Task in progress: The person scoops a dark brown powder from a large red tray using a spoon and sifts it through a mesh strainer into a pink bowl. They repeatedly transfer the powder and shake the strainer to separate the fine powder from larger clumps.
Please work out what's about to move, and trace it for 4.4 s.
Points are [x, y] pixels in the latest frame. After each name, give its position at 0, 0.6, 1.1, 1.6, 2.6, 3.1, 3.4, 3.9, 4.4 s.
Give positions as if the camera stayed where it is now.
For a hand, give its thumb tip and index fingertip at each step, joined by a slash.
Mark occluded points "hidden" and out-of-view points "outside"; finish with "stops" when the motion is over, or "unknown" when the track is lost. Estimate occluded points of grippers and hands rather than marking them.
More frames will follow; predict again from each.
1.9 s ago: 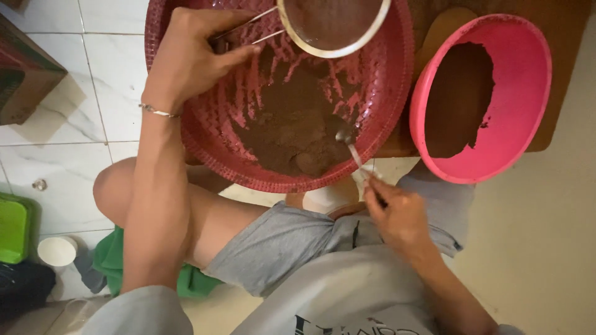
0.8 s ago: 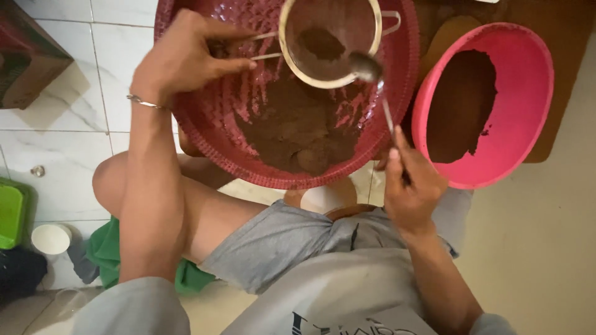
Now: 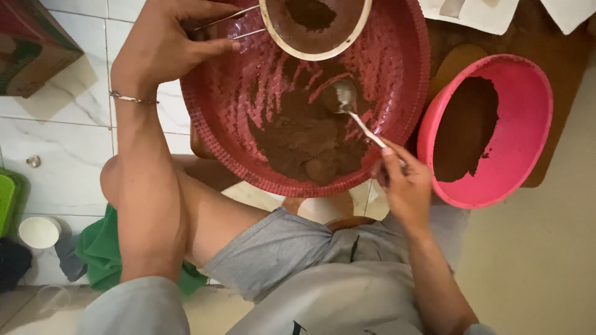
metal mesh strainer: [314, 13] [319, 32] [310, 7] [302, 7] outside outside outside [354, 49] [438, 86]
metal spoon: [362, 125] [391, 57] [353, 72] [369, 80] [288, 146] [279, 120] [367, 112] [400, 152] [400, 152]
left hand: [232, 48]/[243, 5] [235, 66]/[243, 34] [232, 28]/[215, 17] [227, 30]/[218, 8] [227, 23]/outside [236, 29]/outside [243, 65]/[238, 28] [313, 132]/[296, 105] [381, 169]/[366, 140]
right hand: [385, 152]/[377, 137] [398, 124]/[412, 98] [363, 119]/[360, 93] [385, 120]/[383, 98] [338, 163]/[311, 138] [320, 133]/[298, 112] [372, 151]/[363, 135] [401, 202]/[406, 163] [477, 235]/[467, 213]

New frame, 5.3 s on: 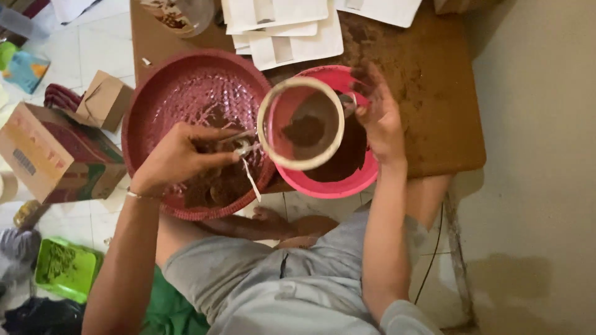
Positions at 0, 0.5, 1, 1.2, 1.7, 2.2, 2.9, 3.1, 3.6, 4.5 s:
metal mesh strainer: [300, 124] [311, 125] [314, 122] [319, 126] [321, 112] [325, 127] [332, 100] [341, 105] [343, 113] [132, 140]
left hand: [235, 166]/[240, 139] [237, 159]/[246, 134] [243, 157]/[252, 128] [245, 158]/[258, 128] [245, 147]/[257, 116] [243, 150]/[260, 117] [256, 141]/[267, 110] [263, 140]/[275, 109] [266, 141]/[279, 111] [136, 211]/[123, 194]
right hand: [354, 110]/[368, 66] [359, 113]/[364, 67] [376, 126]/[378, 70] [383, 126]/[383, 70] [377, 121]/[392, 74] [373, 126]/[396, 76] [415, 122]/[413, 88] [421, 126]/[417, 90] [403, 127]/[417, 80] [250, 220]/[261, 212]

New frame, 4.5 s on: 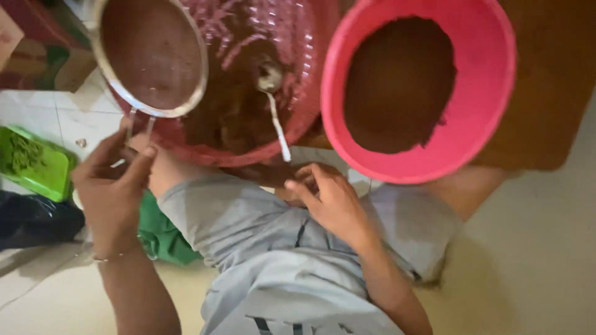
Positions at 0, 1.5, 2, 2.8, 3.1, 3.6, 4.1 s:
metal mesh strainer: [149, 51] [182, 79] [184, 84] [161, 81] [159, 84] [162, 88] [157, 86]
metal spoon: [275, 112] [285, 134] [253, 83] [250, 159] [249, 159] [247, 164] [270, 140]
left hand: [151, 152]/[134, 126] [167, 154]/[155, 132] [167, 158]/[156, 137] [151, 152]/[135, 131] [149, 155]/[133, 133] stops
right hand: [292, 190]/[301, 179] [294, 171]/[285, 192] [257, 141]/[244, 125] [262, 197]/[254, 187] [261, 192]/[250, 181] [255, 187]/[249, 181] [288, 172]/[283, 164]

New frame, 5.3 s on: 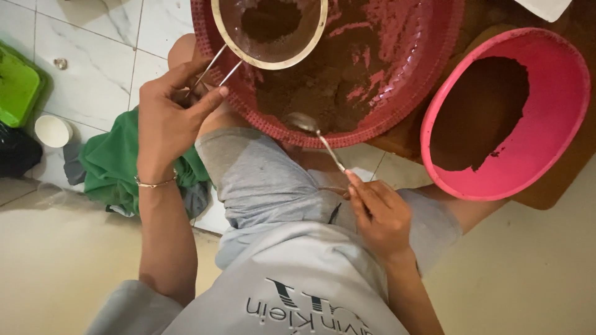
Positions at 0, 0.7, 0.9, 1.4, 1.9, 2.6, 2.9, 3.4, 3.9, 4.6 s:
metal mesh strainer: [269, 17] [272, 23] [271, 23] [279, 23] [292, 24] [295, 22] [304, 29] stops
metal spoon: [323, 141] [323, 131] [329, 150] [339, 134] [336, 143] [365, 151] [357, 141] [354, 143] [371, 142] [376, 139]
left hand: [224, 94]/[215, 60] [227, 99]/[219, 66] [227, 99]/[218, 65] [231, 99]/[223, 65] [239, 96]/[232, 65] [241, 96]/[232, 64] [247, 99]/[239, 69] stops
right hand: [353, 190]/[350, 172] [351, 176]/[347, 158] [363, 191]/[358, 175] [363, 179]/[362, 163] [361, 182]/[358, 168] [383, 192]/[379, 182] [379, 175]/[371, 163] [376, 179]/[366, 167] [393, 176]/[384, 163] [397, 172]/[387, 160]

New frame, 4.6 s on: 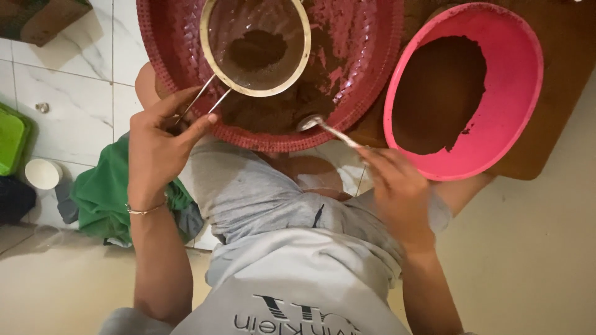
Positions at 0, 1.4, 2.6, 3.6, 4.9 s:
metal mesh strainer: [254, 41] [260, 38] [265, 20] [521, 80] outside
metal spoon: [333, 132] [341, 119] [362, 112] [344, 96] [344, 96]
left hand: [214, 117]/[201, 90] [217, 115]/[202, 86] [221, 109]/[211, 79] [404, 108]/[423, 62] [505, 111]/[534, 70]
right hand: [370, 160]/[358, 150] [377, 143]/[363, 137] [380, 172]/[385, 148] outside outside

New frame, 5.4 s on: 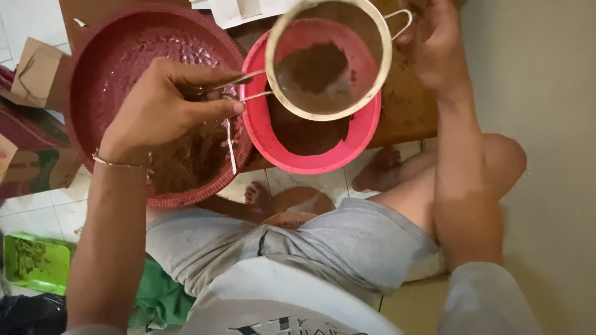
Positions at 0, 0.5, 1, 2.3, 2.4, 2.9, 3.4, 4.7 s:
metal mesh strainer: [327, 57] [323, 51] [326, 47] [335, 33] [341, 49] [336, 42] [333, 72] [318, 76]
left hand: [233, 105]/[240, 68] [231, 106]/[239, 71] [232, 100]/[238, 66] [237, 89]/[238, 55] [239, 92]/[240, 59] [233, 91]/[237, 53] [225, 110]/[228, 68] [216, 135]/[216, 94]
right hand: [392, 23]/outside [399, 25]/outside [402, 16]/outside [419, 25]/[421, 23] [414, 26]/[420, 30] [427, 38]/[432, 40] [418, 51]/[421, 18] [391, 56]/[392, 31]

